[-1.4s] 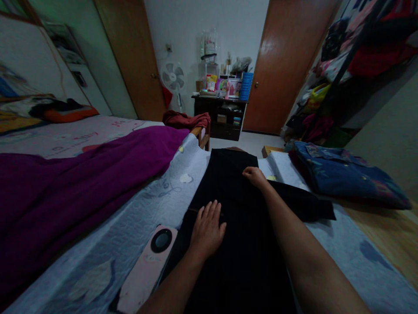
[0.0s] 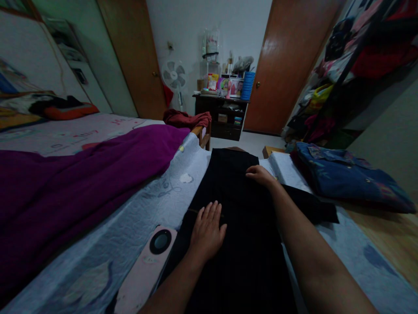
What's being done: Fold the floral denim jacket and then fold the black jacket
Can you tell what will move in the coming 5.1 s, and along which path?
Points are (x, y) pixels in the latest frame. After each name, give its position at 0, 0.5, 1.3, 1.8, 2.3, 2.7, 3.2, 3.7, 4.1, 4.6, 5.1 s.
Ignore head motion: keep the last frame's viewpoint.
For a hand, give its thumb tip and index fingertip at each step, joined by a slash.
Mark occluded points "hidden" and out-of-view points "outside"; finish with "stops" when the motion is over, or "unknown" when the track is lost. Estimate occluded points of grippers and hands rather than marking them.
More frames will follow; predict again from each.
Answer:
black jacket: (238, 226) (239, 225) (231, 213) (232, 211) (232, 211) (232, 211) (231, 212) (230, 212) (233, 213) (237, 214) (240, 216)
right hand: (248, 175)/(247, 173) (249, 167)/(248, 167) (229, 180)/(230, 173) (229, 180)/(230, 174) (229, 181)/(229, 175) (229, 178)/(231, 174) (230, 179)/(230, 175) (231, 178)/(231, 175) (237, 172)/(234, 172) (273, 176)/(270, 177) (282, 187)/(289, 196)

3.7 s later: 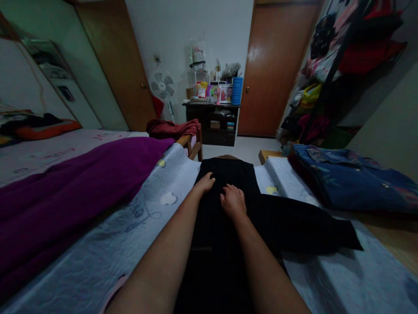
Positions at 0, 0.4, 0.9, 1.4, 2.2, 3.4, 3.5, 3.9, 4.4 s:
black jacket: (224, 237) (227, 238) (232, 240) (235, 243) (235, 245) (226, 256) (231, 254) (230, 255) (231, 250)
left hand: (213, 179)/(213, 174) (217, 182)/(214, 174) (220, 184)/(214, 174) unknown
right hand: (222, 194)/(222, 189) (229, 187)/(226, 186) (271, 188)/(268, 189) (283, 203)/(294, 213) (307, 207)/(314, 221) (218, 255)/(218, 260) (253, 226)/(246, 228) (262, 258)/(251, 228) (249, 225)/(244, 224)

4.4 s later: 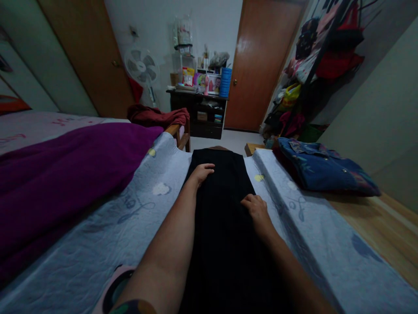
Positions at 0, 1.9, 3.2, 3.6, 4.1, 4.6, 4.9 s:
right hand: (242, 208)/(237, 207) (242, 213)/(237, 210) (242, 213)/(237, 212) (242, 215)/(237, 212) (244, 213)/(238, 213) (255, 206)/(247, 203) (235, 219)/(226, 200)

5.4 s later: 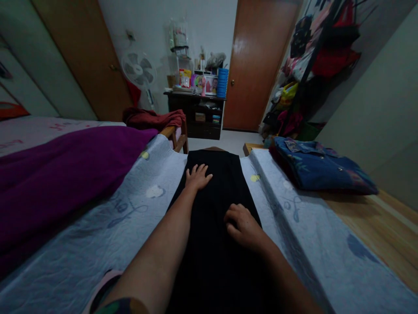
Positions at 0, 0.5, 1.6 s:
black jacket: (216, 231) (212, 237) (214, 295)
left hand: (212, 174)/(208, 166) (211, 181)/(209, 169) outside/(196, 263)
right hand: (231, 226)/(226, 226) (233, 224)/(226, 224) outside/(233, 277)

